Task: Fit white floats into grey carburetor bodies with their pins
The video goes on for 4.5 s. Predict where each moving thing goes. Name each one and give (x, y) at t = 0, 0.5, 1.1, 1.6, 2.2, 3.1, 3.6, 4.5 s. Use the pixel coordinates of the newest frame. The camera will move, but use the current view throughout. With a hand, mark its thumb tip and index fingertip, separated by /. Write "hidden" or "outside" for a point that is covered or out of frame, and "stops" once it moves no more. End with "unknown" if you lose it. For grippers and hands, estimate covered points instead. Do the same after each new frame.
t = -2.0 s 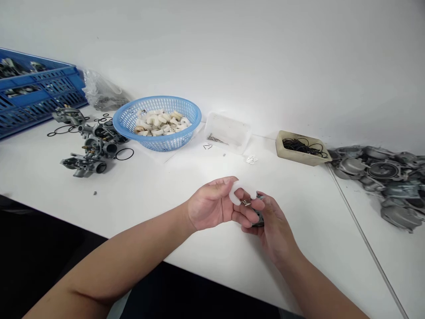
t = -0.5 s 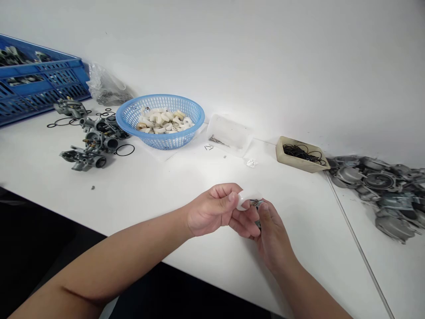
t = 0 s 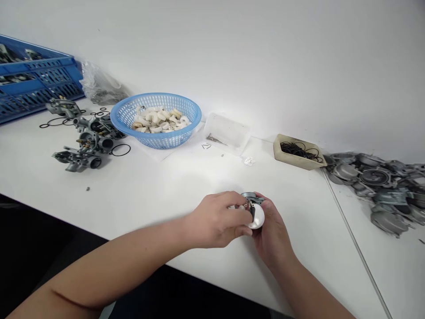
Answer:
left hand: (253, 230)/(248, 225) (254, 230)/(249, 221) (253, 228)/(249, 219) (250, 220)/(251, 208) (256, 226)/(247, 205) (248, 224)/(244, 207) (246, 222)/(244, 212) (222, 211)/(227, 209)
right hand: (263, 196)/(254, 194) (267, 197)/(254, 194) (274, 207)/(251, 195) (255, 208)/(251, 194) (260, 204)/(253, 196) (251, 212)/(251, 195) (250, 209)/(251, 195) (264, 207)/(249, 195)

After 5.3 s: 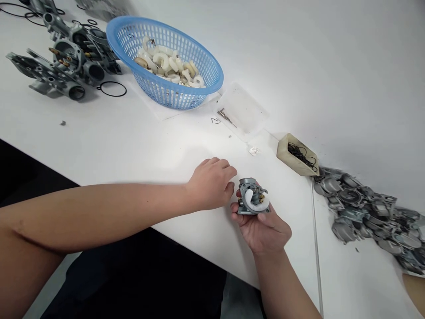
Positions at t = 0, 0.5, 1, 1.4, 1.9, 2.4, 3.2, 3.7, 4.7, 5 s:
white plastic float: (256, 203) (257, 202) (252, 199) (251, 200) (248, 202) (247, 201) (247, 202) (251, 199) (252, 195) (253, 195)
left hand: (229, 182)/(232, 178) (230, 185)/(243, 182) (245, 200)/(249, 183) (244, 200)/(249, 186) (242, 200)/(251, 187) (240, 199)/(249, 188) (246, 199)/(251, 188) (249, 198)/(252, 187) (219, 170)/(227, 169) (224, 193)/(224, 188)
right hand: (259, 212)/(252, 182) (259, 206)/(254, 181) (254, 201)/(252, 182) (254, 199)/(250, 182) (256, 193)/(248, 183) (254, 195)/(249, 183) (253, 200)/(248, 182) (249, 199)/(248, 182) (255, 194)/(251, 185) (255, 193)/(250, 184)

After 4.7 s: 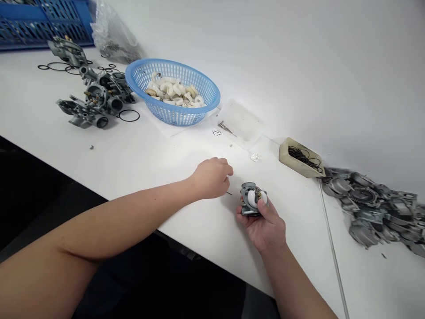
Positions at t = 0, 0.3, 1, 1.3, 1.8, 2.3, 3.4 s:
small metal float pin: (229, 193) hidden hidden hidden hidden (240, 181) (228, 190)
left hand: (223, 177)/(231, 176) (230, 199)/(230, 194) (209, 239)/(213, 219) (190, 251)/(206, 240) (192, 247)/(206, 250) (238, 179)/(238, 183) (227, 187)/(225, 188)
right hand: (258, 197)/(254, 189) (258, 196)/(254, 188) (259, 199)/(255, 189) (257, 199)/(254, 189) (261, 200)/(256, 189) (262, 205)/(252, 188) (254, 194)/(251, 187)

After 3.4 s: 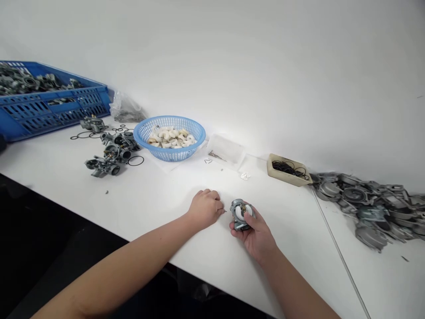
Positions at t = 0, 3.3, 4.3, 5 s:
grey carburetor body: (242, 214) (245, 217) (253, 206) (251, 208)
left hand: (224, 208)/(222, 210) (192, 112)/(191, 120) (257, 217)/(252, 205) (255, 216)/(247, 209)
right hand: (243, 210)/(242, 204) (256, 202)/(241, 202) (262, 213)/(257, 197) (260, 215)/(256, 198)

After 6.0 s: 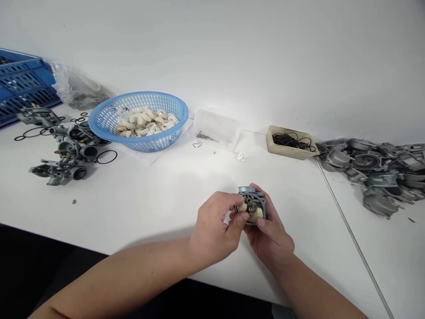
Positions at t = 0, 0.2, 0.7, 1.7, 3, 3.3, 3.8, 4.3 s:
cream plastic float: (252, 212) (250, 212) (244, 216) (244, 221) (247, 209) stops
left hand: (240, 212)/(243, 205) (240, 214)/(244, 203) (235, 218)/(244, 214) (236, 215)/(236, 218) (239, 211)/(238, 209) (237, 213)/(239, 205) (237, 212)/(235, 212) (238, 216)/(236, 212)
right hand: (257, 215)/(253, 187) (253, 216)/(252, 187) (240, 214)/(255, 187) (237, 223)/(253, 190) (246, 210)/(252, 193) (258, 204)/(254, 192) (257, 202)/(252, 192) (254, 200)/(252, 192)

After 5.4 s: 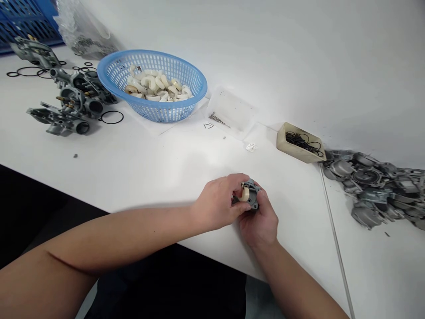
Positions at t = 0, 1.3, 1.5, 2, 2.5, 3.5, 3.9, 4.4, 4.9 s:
left hand: (246, 204)/(248, 179) (248, 192)/(246, 183) (245, 192)/(246, 184) (238, 186)/(236, 192) (239, 187)/(237, 194) (238, 185)/(237, 190) (239, 183)/(237, 187) (240, 186)/(241, 192) (241, 186)/(240, 195)
right hand: (261, 188)/(254, 183) (259, 187)/(251, 182) (257, 189)/(252, 183) stops

